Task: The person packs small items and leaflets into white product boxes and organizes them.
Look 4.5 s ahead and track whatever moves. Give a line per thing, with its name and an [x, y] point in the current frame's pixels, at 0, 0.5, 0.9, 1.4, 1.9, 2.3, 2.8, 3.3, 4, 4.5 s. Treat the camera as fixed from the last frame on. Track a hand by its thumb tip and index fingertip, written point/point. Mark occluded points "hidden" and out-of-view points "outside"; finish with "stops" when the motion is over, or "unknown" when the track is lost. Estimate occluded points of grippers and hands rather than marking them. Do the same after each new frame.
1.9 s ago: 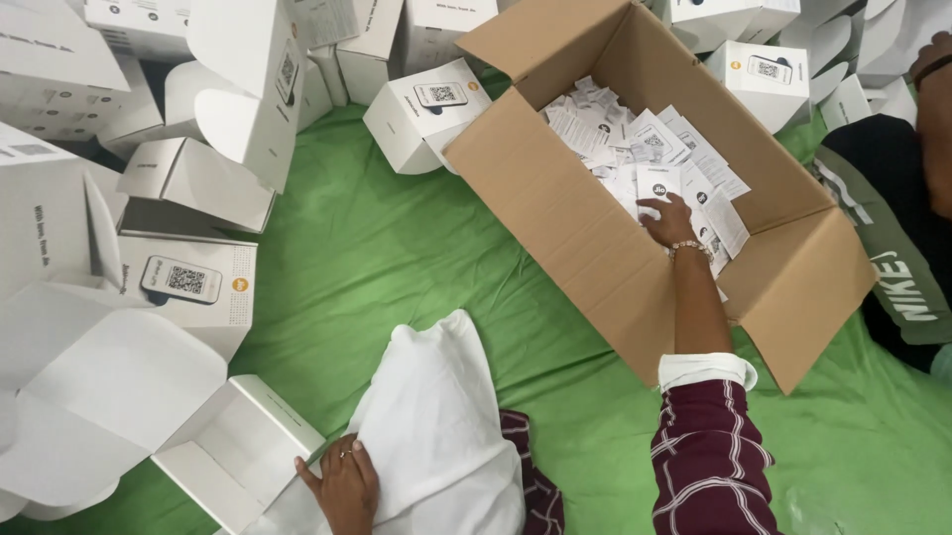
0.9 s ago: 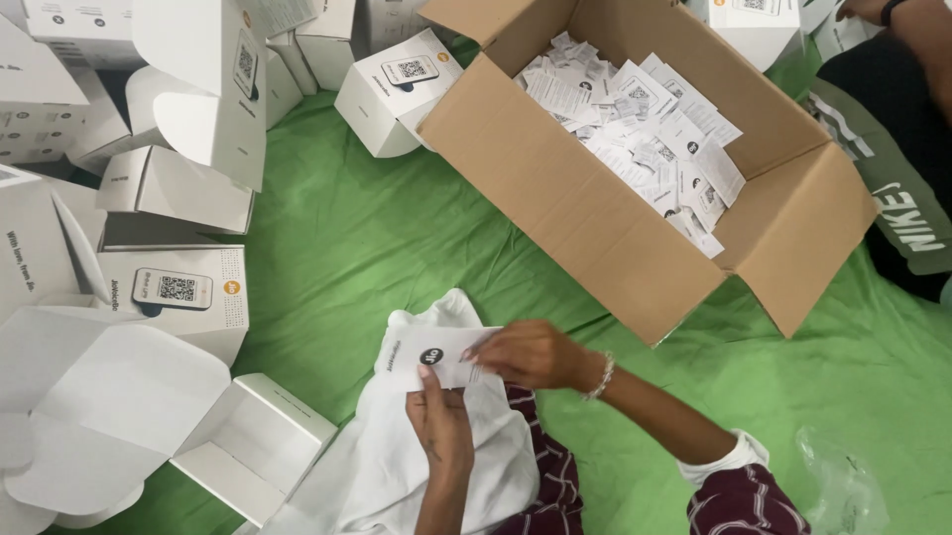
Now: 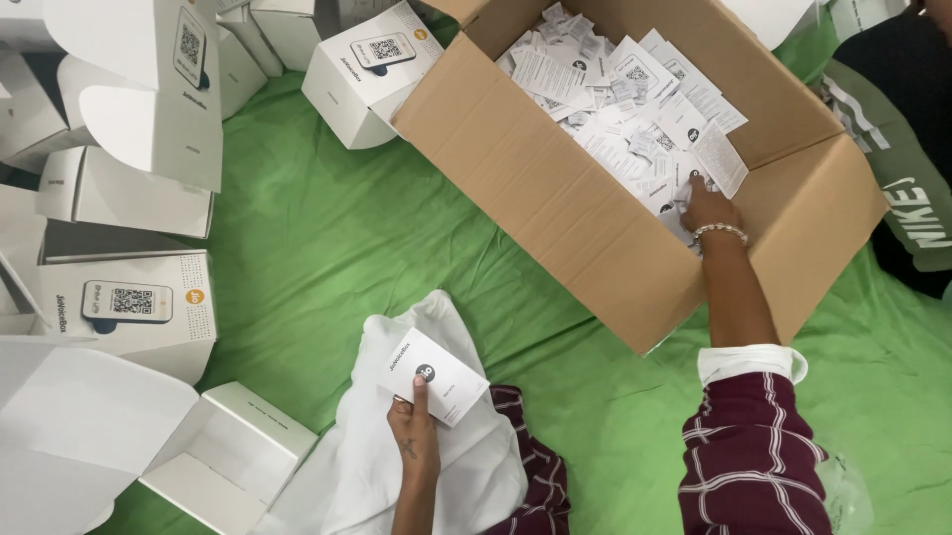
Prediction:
leaflet with round logo: [434, 377] [433, 403] [340, 412] outside [276, 520] [256, 533] [261, 451] hidden hidden hidden
leaflet with QR code: [717, 160] [660, 151] [355, 445] outside [287, 498] [312, 476] [288, 452] [290, 472] stops
left hand: [418, 378]/[431, 386] [415, 402]/[357, 390] [327, 461]/[362, 449] outside outside outside outside outside outside outside/[241, 534]
right hand: [681, 215]/[691, 178] [657, 187]/[658, 189] [391, 501]/[382, 501] outside/[282, 509] [311, 503]/[305, 485] [329, 469]/[329, 456] [285, 448]/[271, 418] outside outside outside

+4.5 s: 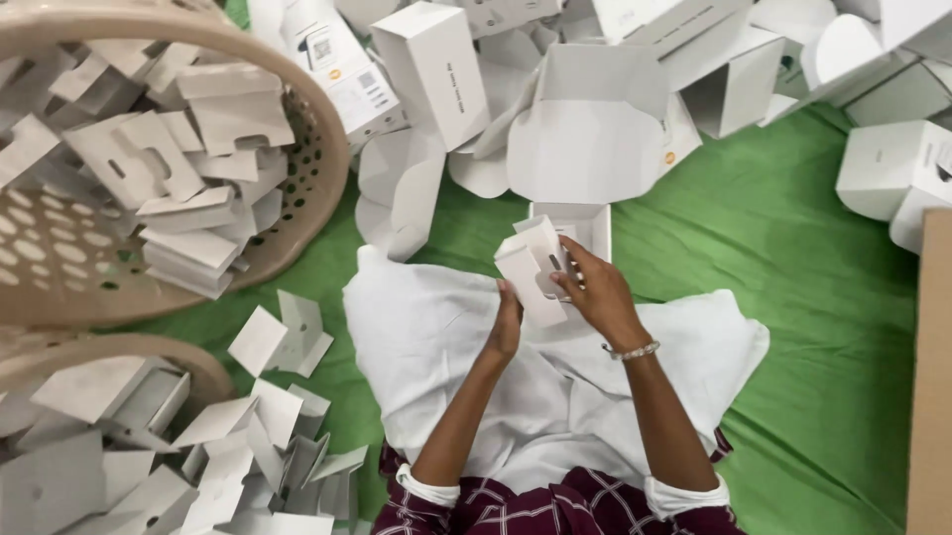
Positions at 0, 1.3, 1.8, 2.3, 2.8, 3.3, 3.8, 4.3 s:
slotted white cardboard insert: [535, 270] [563, 243] [575, 242] [574, 257] [574, 257] [574, 257] hidden hidden
folded white cardboard insert with hole: [280, 337] [280, 337] [280, 337] [280, 337] [294, 336] [396, 251] [574, 308] [591, 255]
left hand: [494, 282]/[524, 265] [575, 290]/[549, 274] [558, 284]/[545, 283] [295, 294]/[264, 278] [275, 335]/[267, 327] [337, 233]/[307, 213] [575, 256]/[578, 181] [545, 282]/[557, 199]
right hand: [553, 275]/[567, 235] [586, 256]/[579, 234] [585, 269]/[579, 257] [510, 270]/[504, 257] [374, 313]/[367, 297] [482, 278]/[487, 224] [600, 330]/[578, 244] [607, 288]/[621, 218]

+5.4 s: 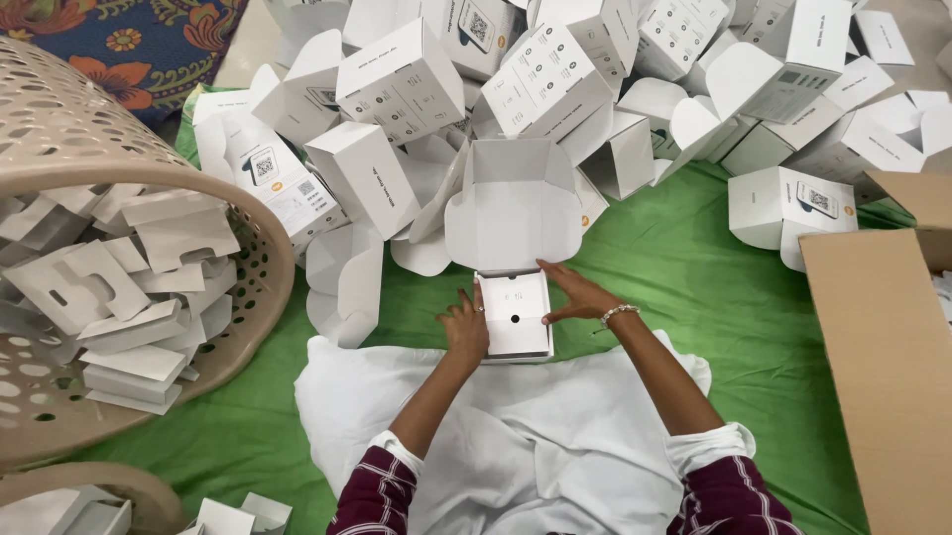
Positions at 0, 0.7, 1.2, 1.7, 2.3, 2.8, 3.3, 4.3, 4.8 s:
folded white cardboard insert with hole: [515, 312] [518, 298] [520, 296] [530, 289] [519, 295] stops
small white paper slip: hidden hidden hidden hidden hidden hidden hidden [602, 339] [523, 331]
left hand: [480, 326]/[474, 280] [481, 306]/[485, 273] [492, 311]/[486, 277] [509, 311]/[507, 299] [598, 322]/[597, 317] [724, 370]/[725, 366] [714, 372]/[712, 368] [602, 335]/[602, 329] [503, 332]/[496, 326]
right hand: [540, 328]/[536, 261] [557, 316]/[539, 289] [548, 316]/[538, 279] [557, 318]/[556, 315] [754, 288]/[759, 306] outside outside [607, 340]/[614, 339] [549, 332]/[550, 322]

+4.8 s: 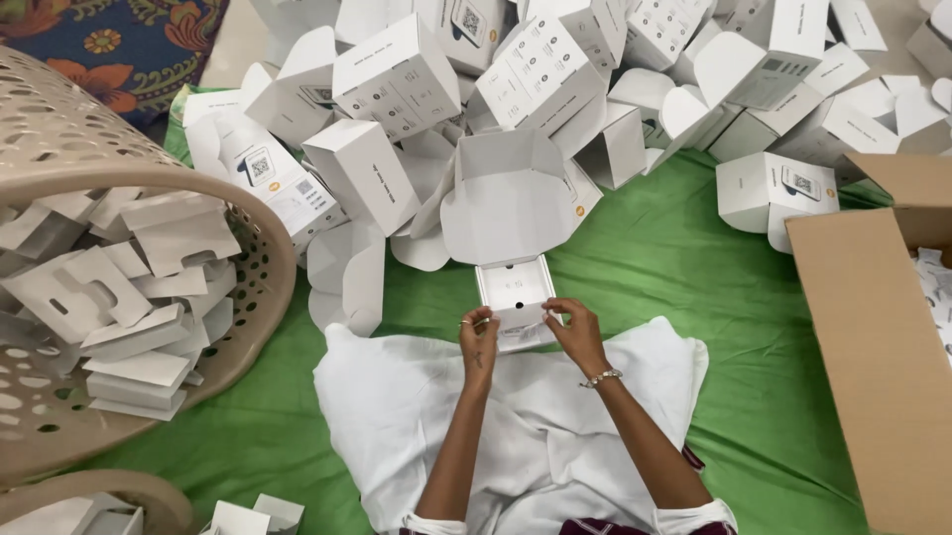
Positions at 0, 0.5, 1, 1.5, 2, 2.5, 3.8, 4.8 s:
white product box with hinged lid: [509, 238] [517, 237] [528, 284] [529, 288] [525, 297] [514, 285] [510, 279] [522, 291]
left hand: [499, 318]/[492, 312] [467, 226]/[460, 216] [479, 302]/[475, 276] [489, 306]/[484, 296] [495, 312]/[468, 274] [453, 301]/[468, 277] [460, 267]/[473, 292] [497, 308]/[493, 307]
right hand: [544, 317]/[545, 306] [557, 204]/[566, 199] [550, 290]/[553, 285] [557, 300]/[552, 287] [538, 313]/[546, 289] [558, 294]/[550, 284] [577, 248]/[557, 244] [546, 300]/[559, 307]

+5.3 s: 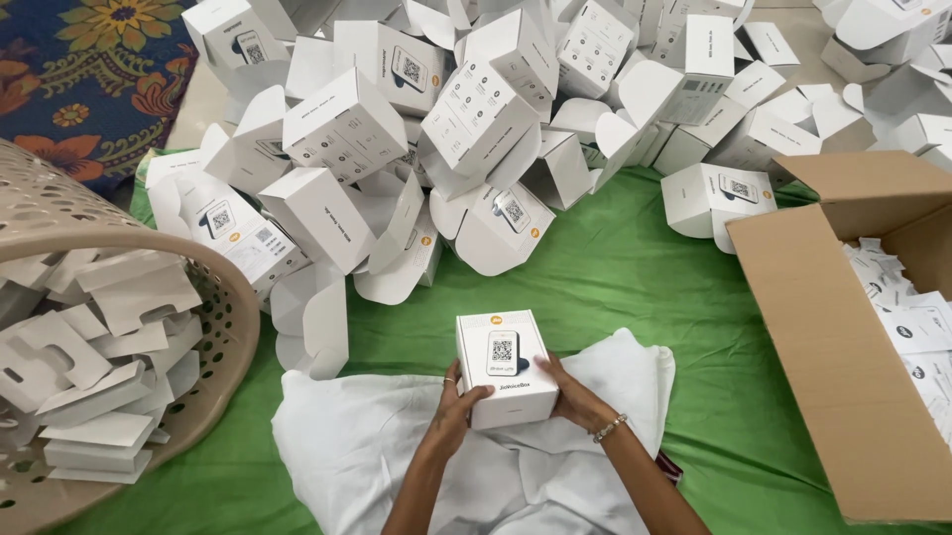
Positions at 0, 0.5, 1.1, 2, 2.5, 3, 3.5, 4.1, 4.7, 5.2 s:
white product box with hinged lid: [504, 367] [659, 133] hidden hidden hidden hidden hidden hidden hidden hidden
white product box with hinged lid: [498, 226] [498, 226] [498, 226] [498, 226] [506, 222] [514, 202] [505, 265] [484, 267] [482, 280] [483, 256]
left hand: [487, 390]/[456, 361] [448, 325]/[433, 316] [495, 314]/[486, 303] [475, 300]/[469, 296] [485, 291]/[477, 281] [472, 237]/[484, 225] [553, 250]/[556, 246] [465, 312]/[434, 277] [463, 320]/[440, 284] [471, 338]/[445, 306]
right hand: [542, 358]/[547, 352] [750, 144]/[721, 148] [634, 275]/[619, 266] [541, 257]/[552, 263] [533, 258]/[536, 248] [521, 237]/[535, 208] [566, 252]/[561, 238] [517, 261]/[519, 256] [510, 280]/[527, 275] [541, 297]/[561, 287]

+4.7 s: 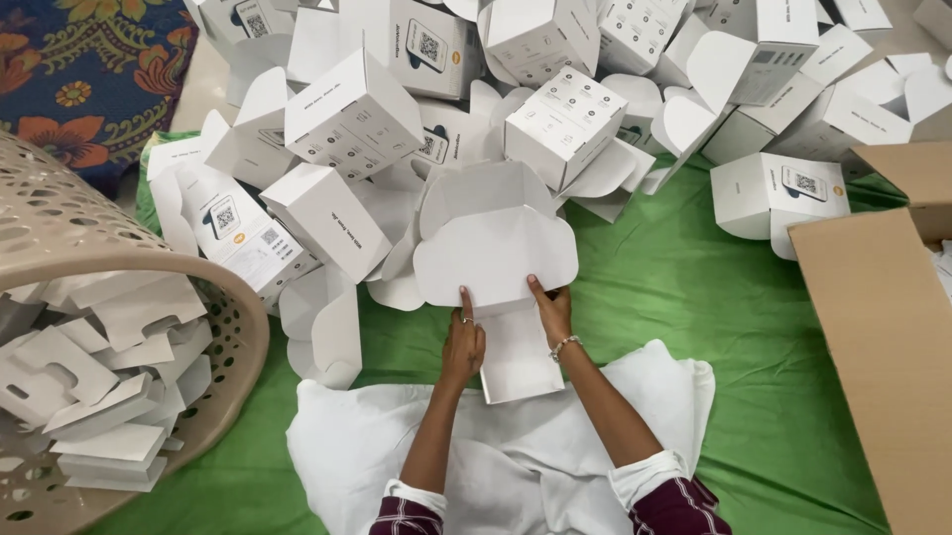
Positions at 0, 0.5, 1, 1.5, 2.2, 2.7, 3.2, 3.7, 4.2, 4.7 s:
white product box with hinged lid: [501, 279] [492, 262] stops
leaflet with round logo: hidden hidden outside outside outside outside [750, 353] [763, 340] [684, 356] [520, 393]
leaflet with QR code: hidden hidden hidden hidden hidden hidden outside outside [678, 348] [528, 373]
left hand: [479, 318]/[455, 280] [486, 337]/[460, 303] [601, 357]/[599, 312] [632, 404]/[652, 363] [666, 379]/[670, 366] [720, 365]/[723, 349] [705, 371]/[693, 349] [708, 356]/[684, 303] [615, 315]/[649, 336] [519, 362]/[511, 353]
right hand: [528, 277]/[546, 271] [561, 296]/[582, 286] [828, 357]/[849, 351] [886, 392]/[920, 420] [936, 384]/[942, 383] outside outside outside [723, 322]/[725, 300] [544, 350]/[558, 317]

